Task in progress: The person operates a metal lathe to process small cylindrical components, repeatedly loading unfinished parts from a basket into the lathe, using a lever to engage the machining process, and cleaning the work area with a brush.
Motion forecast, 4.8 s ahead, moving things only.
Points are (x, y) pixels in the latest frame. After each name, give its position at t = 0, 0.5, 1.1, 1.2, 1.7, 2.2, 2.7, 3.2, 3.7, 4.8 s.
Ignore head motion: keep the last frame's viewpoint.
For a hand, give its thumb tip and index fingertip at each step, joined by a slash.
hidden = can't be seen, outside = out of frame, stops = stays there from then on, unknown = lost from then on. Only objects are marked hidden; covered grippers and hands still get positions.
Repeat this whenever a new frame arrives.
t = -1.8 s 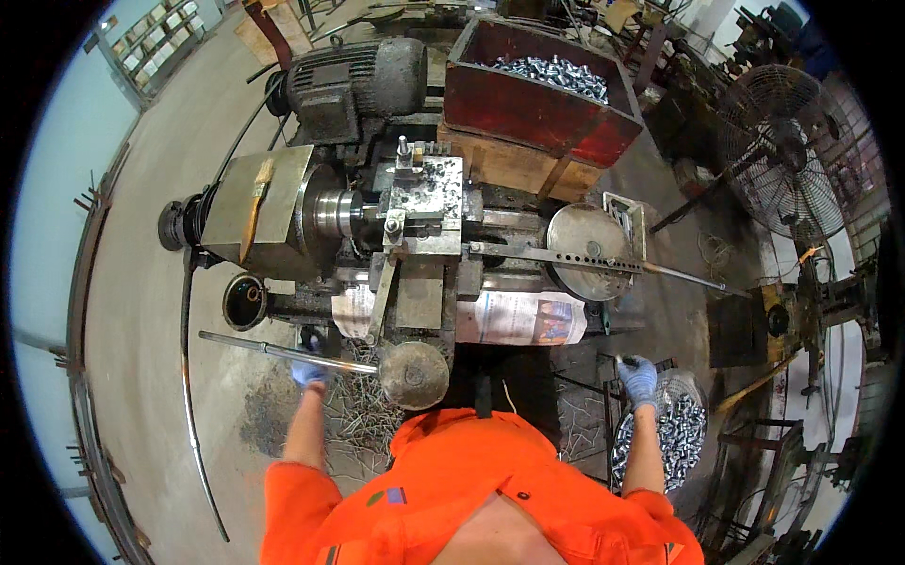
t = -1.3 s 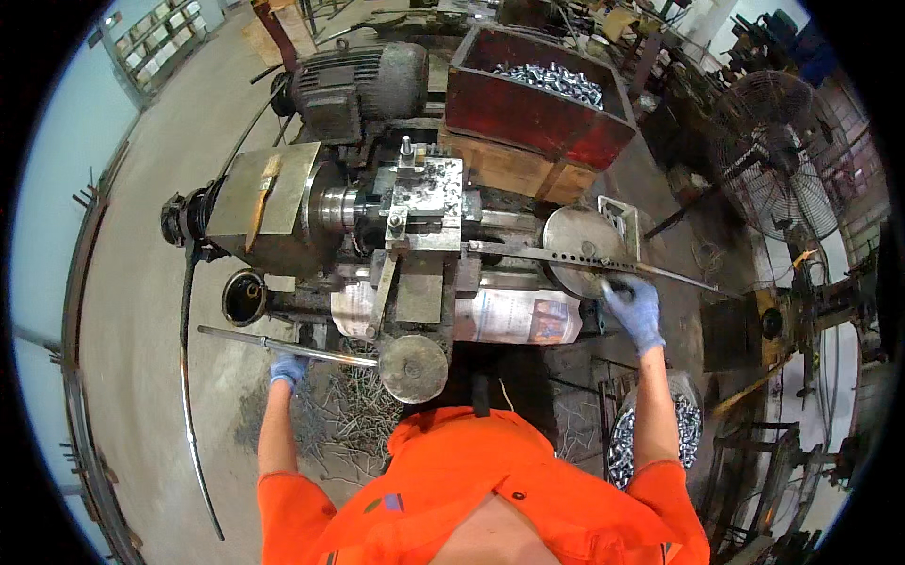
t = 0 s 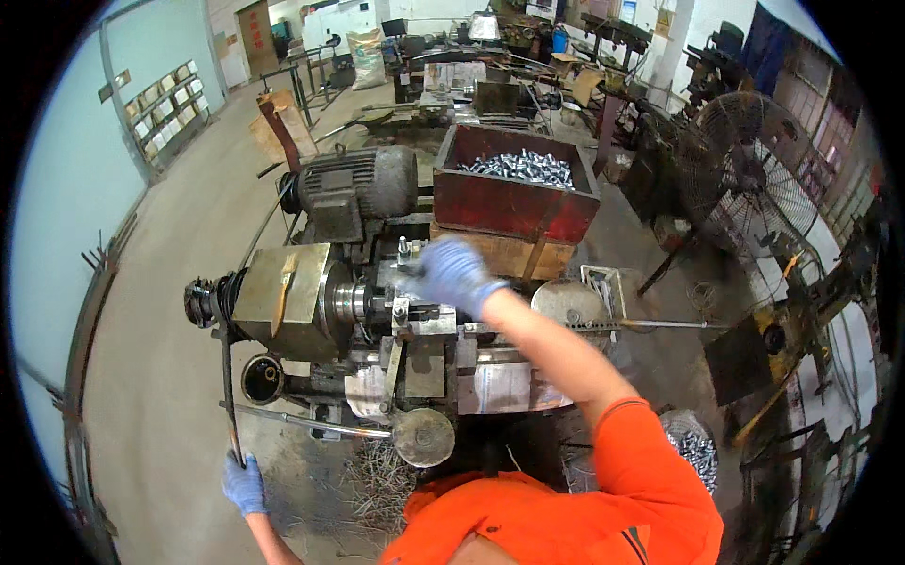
long steel collet lever: (229, 410) (237, 435) stops
left hand: (246, 455)/(233, 455) (300, 397)/(293, 379) (393, 532)/(395, 527) (390, 529)/(397, 528) (393, 531)/(403, 532) (391, 525)/(402, 529) (398, 530)/(404, 530) (405, 541)/(411, 541) (417, 549)/(423, 549) (262, 433)/(261, 426)
right hand: (399, 280)/(433, 279) (558, 358)/(562, 344) (571, 539)/(555, 546) (572, 536)/(554, 542) (592, 531)/(573, 536) (570, 548)/(550, 554) (565, 558)/(546, 564) (571, 550)/(557, 560) (572, 527)/(554, 537) (508, 346)/(506, 337)

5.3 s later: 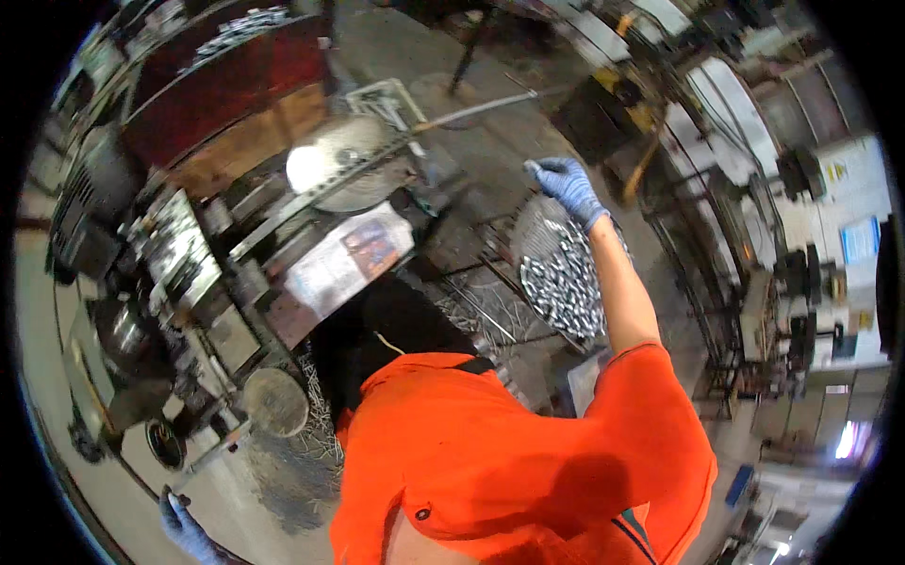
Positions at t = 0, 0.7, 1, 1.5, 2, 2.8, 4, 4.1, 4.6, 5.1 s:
long steel collet lever: (141, 484) (141, 484) (141, 484) (141, 484) (141, 484) (141, 484) (189, 546) (191, 550) outside outside
small cylindrical metal part: hidden hidden (524, 207) (253, 345) hidden hidden hidden hidden hidden hidden
left hand: (171, 496)/(166, 486) (172, 474)/(167, 466) (177, 447)/(173, 432) (246, 336)/(264, 332) (209, 338)/(225, 333) (217, 552)/(219, 555) outside (215, 564)/outside (170, 518)/(158, 519) (109, 397)/(97, 396)
right hand: (527, 170)/(535, 172) (547, 242)/(561, 236) (524, 211)/(533, 209) (284, 369)/(265, 363) (239, 401)/(227, 363) (171, 332)/(169, 292) (156, 343)/(166, 298) (156, 343)/(164, 299) (248, 264)/(249, 250) (408, 265)/(409, 258)

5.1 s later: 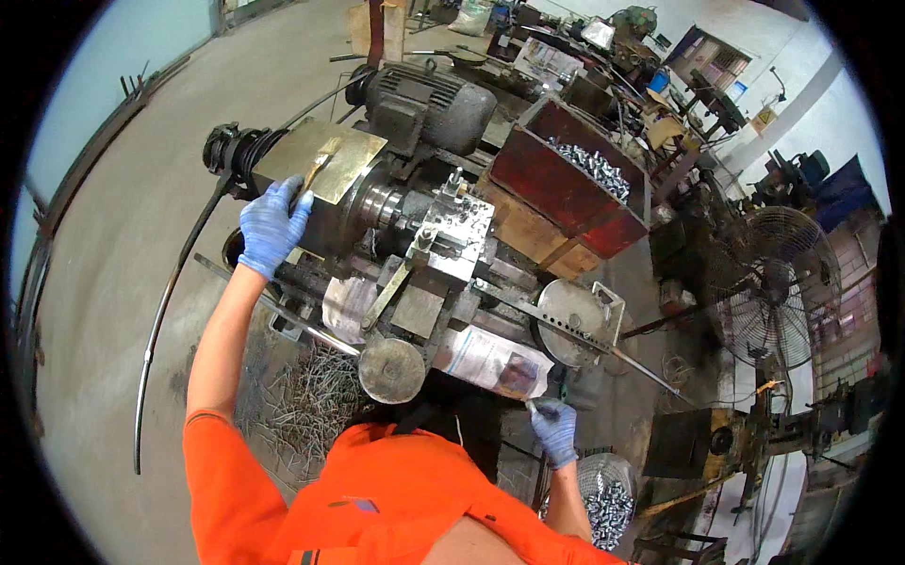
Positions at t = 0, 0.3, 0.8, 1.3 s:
wooden-handled brush: (315, 169) (346, 201) (385, 246) (348, 200)
left hand: (307, 195)/(300, 178) (338, 221)/(338, 206) (383, 262)/(385, 251) (334, 216)/(336, 203)

